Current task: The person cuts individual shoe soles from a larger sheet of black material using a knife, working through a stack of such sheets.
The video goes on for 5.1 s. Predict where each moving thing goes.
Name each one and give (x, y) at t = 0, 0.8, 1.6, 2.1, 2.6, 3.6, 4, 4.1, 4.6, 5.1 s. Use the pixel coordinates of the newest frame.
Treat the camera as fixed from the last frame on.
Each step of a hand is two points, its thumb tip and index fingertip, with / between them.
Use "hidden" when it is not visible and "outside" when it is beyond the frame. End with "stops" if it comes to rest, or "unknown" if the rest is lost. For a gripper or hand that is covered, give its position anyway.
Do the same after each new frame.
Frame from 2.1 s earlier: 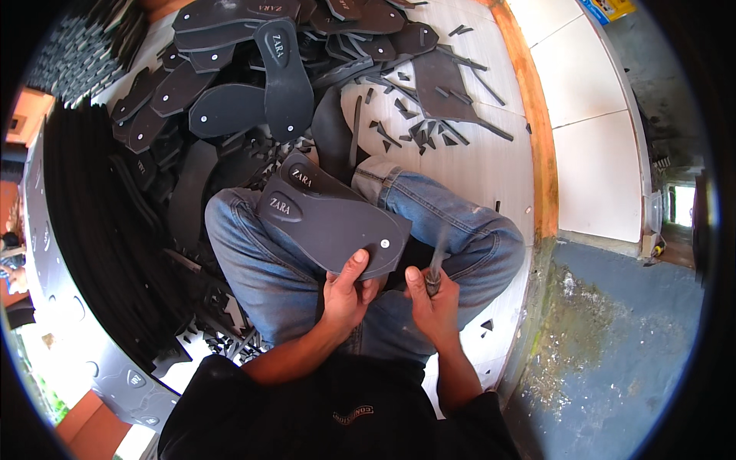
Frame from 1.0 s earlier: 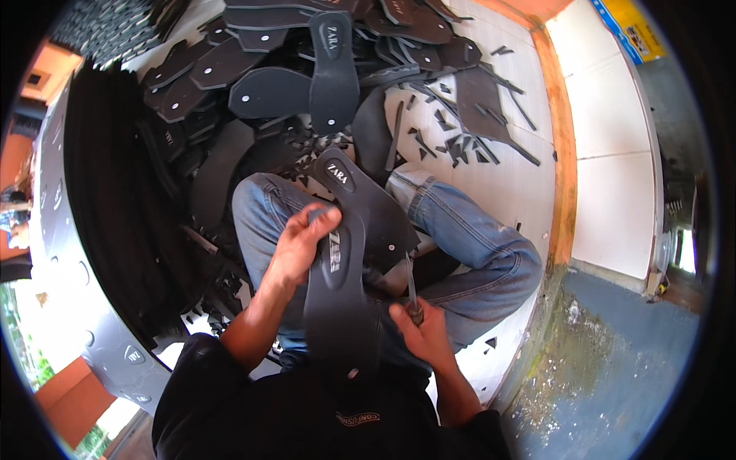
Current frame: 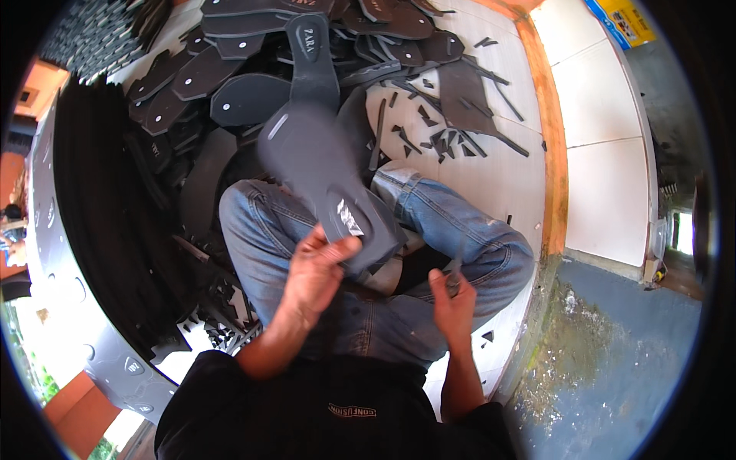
dark-handled cutting knife: (455, 267) (427, 263) (427, 263) (410, 287) (406, 271) (426, 292) (424, 296) (425, 299) (420, 315) (401, 256)
black ZARA sole: (324, 184) (328, 234) (272, 61) stops
black ZARA sole: (381, 219) (381, 219) (365, 217) (352, 312) (361, 320) (342, 224) (341, 224) (339, 226) (329, 245) (326, 249)
left hand: (343, 234)/(342, 217) (377, 281)/(377, 260) (322, 172)/(312, 157) (359, 236)/(354, 236) (379, 260)/(369, 257) (383, 264)/(381, 256) (381, 269)/(378, 262) (381, 275)/(378, 267) (368, 301)/(365, 290) (365, 310)/(366, 296)
right hand: (435, 273)/(441, 293) (417, 268)/(425, 281) (417, 266)/(426, 281) (399, 290)/(414, 304) (400, 273)/(413, 280) (422, 297)/(431, 312) (416, 302)/(424, 312) (416, 305)/(424, 314) (418, 318)/(429, 325) (387, 271)/(391, 276)

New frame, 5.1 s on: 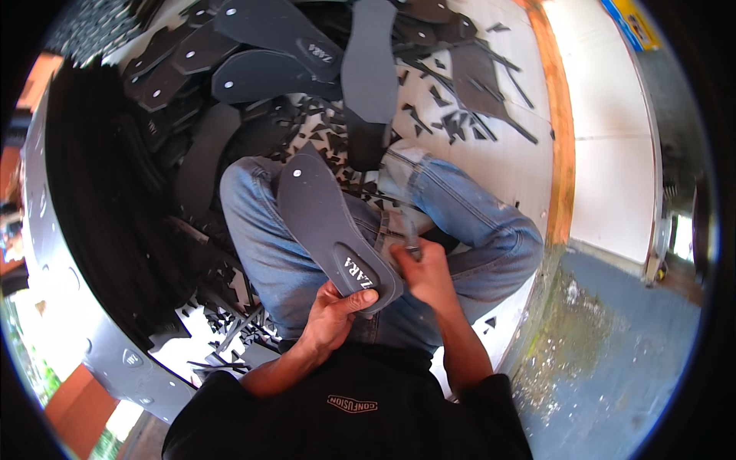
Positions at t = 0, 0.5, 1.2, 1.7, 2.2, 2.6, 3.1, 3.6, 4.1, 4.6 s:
dark-handled cutting knife: (411, 238) (418, 287) (405, 248) (499, 216) (438, 266) (419, 254) (437, 222) (425, 226) (416, 223) (373, 202)
black ZARA sole: (333, 230) (340, 273) (361, 308) (329, 143) (372, 197) (354, 208) (356, 209) outside stops
long shiny-bladed knife: (198, 233) (198, 233) (198, 233) (198, 233) (198, 233) (198, 233) (198, 233) (195, 235) (193, 236) (351, 182)
left hand: (376, 294)/(376, 280) (322, 198)/(323, 204) (376, 243)/(353, 228) (270, 167)/(270, 167) (394, 226)/(391, 220) (380, 237)/(373, 226) (382, 255)/(381, 241) (197, 210)/(189, 206) (215, 259)/(200, 250) (326, 220)/(329, 225)
right hand: (396, 253)/(400, 259) (398, 302)/(408, 311) (396, 253)/(407, 251) (463, 226)/(463, 249) (431, 272)/(440, 287) (415, 265)/(424, 267) (420, 235)/(424, 243) (410, 236)/(419, 247) (399, 240)/(405, 235) (383, 223)/(379, 223)

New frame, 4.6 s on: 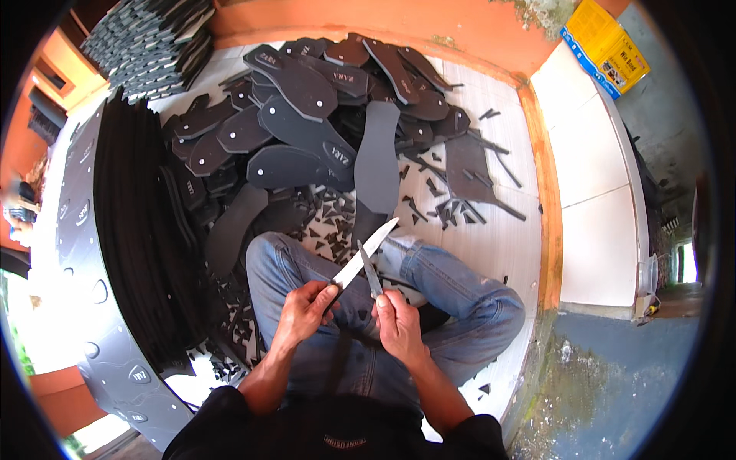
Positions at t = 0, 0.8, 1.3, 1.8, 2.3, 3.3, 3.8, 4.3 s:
dark-handled cutting knife: (373, 279) (388, 280) (369, 280) (367, 272) (360, 280) (396, 281) (423, 286) (487, 332)
long shiny-bladed knife: (357, 262) (337, 252) (341, 256) (343, 254) (357, 262) (246, 298) hidden hidden
large black sheet of embossed soles: (83, 264) (83, 264) (83, 264) (83, 264) (83, 264) (85, 282) (99, 204) (383, 225)
left hand: (334, 291)/(336, 296) (320, 288)/(317, 287) (326, 296)/(320, 290) (322, 284)/(315, 283) (315, 291)/(308, 288) (96, 269)/(111, 254) (153, 255)/(184, 225) (437, 249)/(445, 252)
right hand: (380, 296)/(377, 297) (388, 298)/(387, 305) (378, 297)/(377, 308) (379, 287)/(376, 300) (372, 290)/(369, 303) (395, 298)/(396, 307) (415, 301)/(416, 299) (464, 334)/(469, 324)

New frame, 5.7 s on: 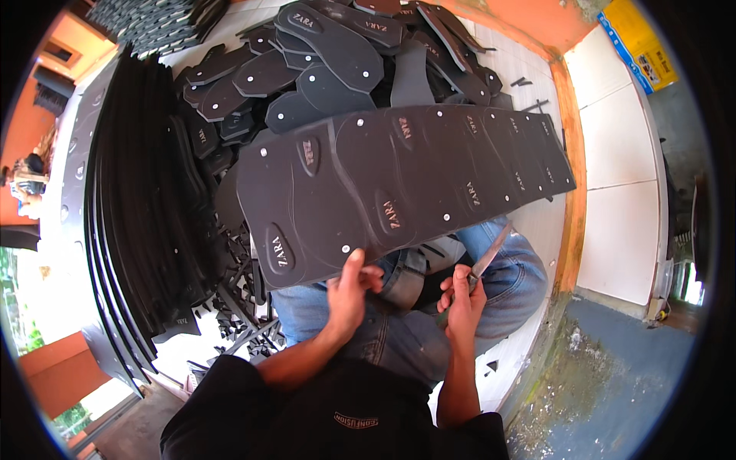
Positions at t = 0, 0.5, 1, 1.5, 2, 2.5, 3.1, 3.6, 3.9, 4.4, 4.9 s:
dark-handled cutting knife: (485, 260) (487, 204) (512, 188) (422, 318) (410, 335) (401, 335) (394, 319) hidden hidden hidden hidden
large black sheet of embossed soles: (408, 178) (426, 168) (433, 159) (406, 186) (397, 202) (394, 207) (395, 207) (396, 206) (402, 204) stops
left hand: (352, 250)/(369, 267) (262, 226)/(273, 227) (310, 264)/(315, 258) (334, 274)/(347, 282) (332, 275)/(347, 293) (333, 279)/(343, 299) (334, 280)/(343, 302) (336, 279)/(346, 301) (347, 276)/(358, 300) (351, 276)/(360, 299) (344, 274)/(356, 300)
right hand: (462, 271)/(457, 271) (452, 197)/(453, 201) (491, 200)/(481, 212) (412, 340)/(413, 332) (408, 347)/(405, 341) (397, 340)/(395, 340) (387, 321)/(387, 316) (355, 301)/(358, 284) (353, 297)/(358, 282) (348, 262)/(355, 249) (359, 241)/(365, 232)

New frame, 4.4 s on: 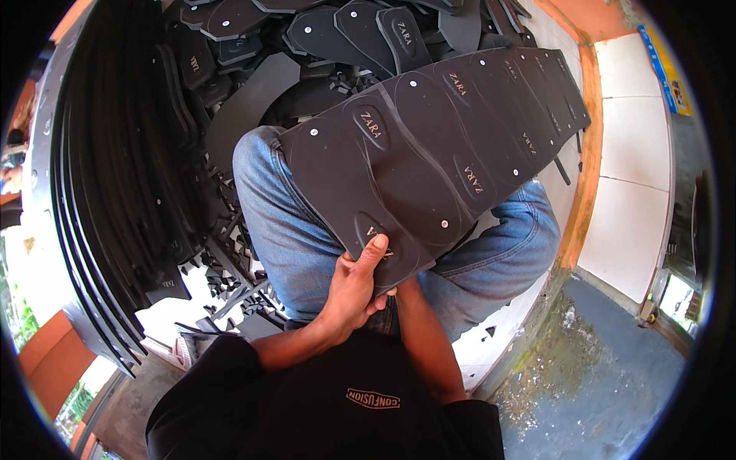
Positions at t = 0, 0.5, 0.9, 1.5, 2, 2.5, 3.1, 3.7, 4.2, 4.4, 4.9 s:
dark-handled cutting knife: hidden hidden (331, 89) (452, 257) (438, 232) (499, 238) (454, 263) (458, 258) (440, 270) (450, 224) (483, 279)
large black sheet of embossed soles: (434, 153) (435, 155) (480, 125) stops
black ZARA sole: (339, 201) (337, 199) (274, 205) (387, 298) (408, 299) (421, 144) (429, 192) (384, 239) (404, 290) (408, 288) (433, 178)
left hand: (384, 234)/(388, 260) (378, 232)/(385, 262) (320, 286)/(324, 296) (385, 197)/(384, 204) (424, 220)/(407, 223) (433, 206)/(423, 185) (444, 236)/(438, 226) (329, 156)/(341, 159) (414, 215)/(407, 219) (411, 207)/(403, 205) (453, 231)/(447, 213)
right hand: (367, 213)/(374, 199) (383, 190)/(387, 180) (319, 127)/(316, 129) (433, 262)/(444, 278) (427, 230)/(441, 240) (476, 240)/(475, 262) (450, 266)/(456, 275) (423, 284)/(424, 292) (427, 260)/(438, 274) (443, 222)/(449, 240) (471, 269)/(475, 288)

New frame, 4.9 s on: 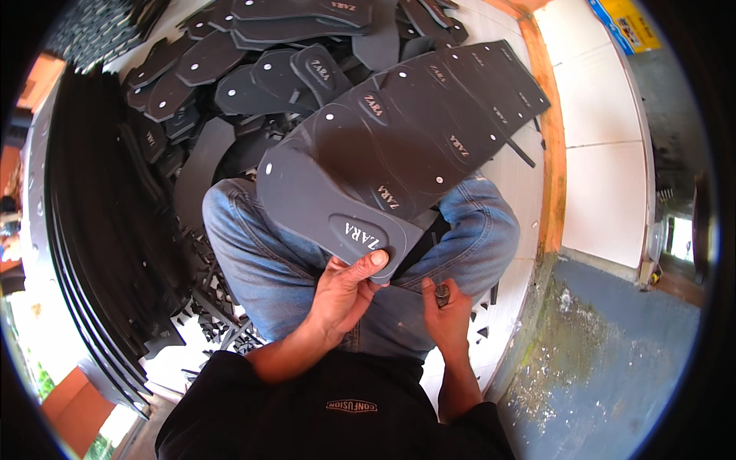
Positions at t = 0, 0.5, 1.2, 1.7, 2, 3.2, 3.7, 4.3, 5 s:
dark-handled cutting knife: (442, 289) (409, 285) (440, 273) (424, 277) (410, 294) hidden hidden hidden (262, 163)
large black sheet of embossed soles: (416, 127) (416, 127) (416, 127) (409, 137) (408, 166) (384, 184) (378, 185) (381, 176) (403, 159)
black ZARA sole: (328, 213) (320, 233) outside (304, 19) stops
black ZARA sole: hidden hidden hidden hidden hidden (300, 247) (300, 245) (309, 242) (243, 288)
left hand: (377, 253)/(371, 237) (369, 267)/(365, 253) (263, 144)/(265, 133) (347, 228)/(350, 223) (333, 253)/(336, 251) (322, 276)/(329, 281) (322, 276)/(329, 283) (334, 276)/(344, 282) (214, 360)/(224, 341)
right hand: (426, 282)/(436, 299) (407, 290)/(417, 297) (423, 268)/(429, 278) (410, 297)/(413, 295) (409, 318)/(407, 310) (363, 285)/(361, 264) (345, 261)/(346, 238) (329, 228)/(334, 208) (268, 230)/(267, 233)

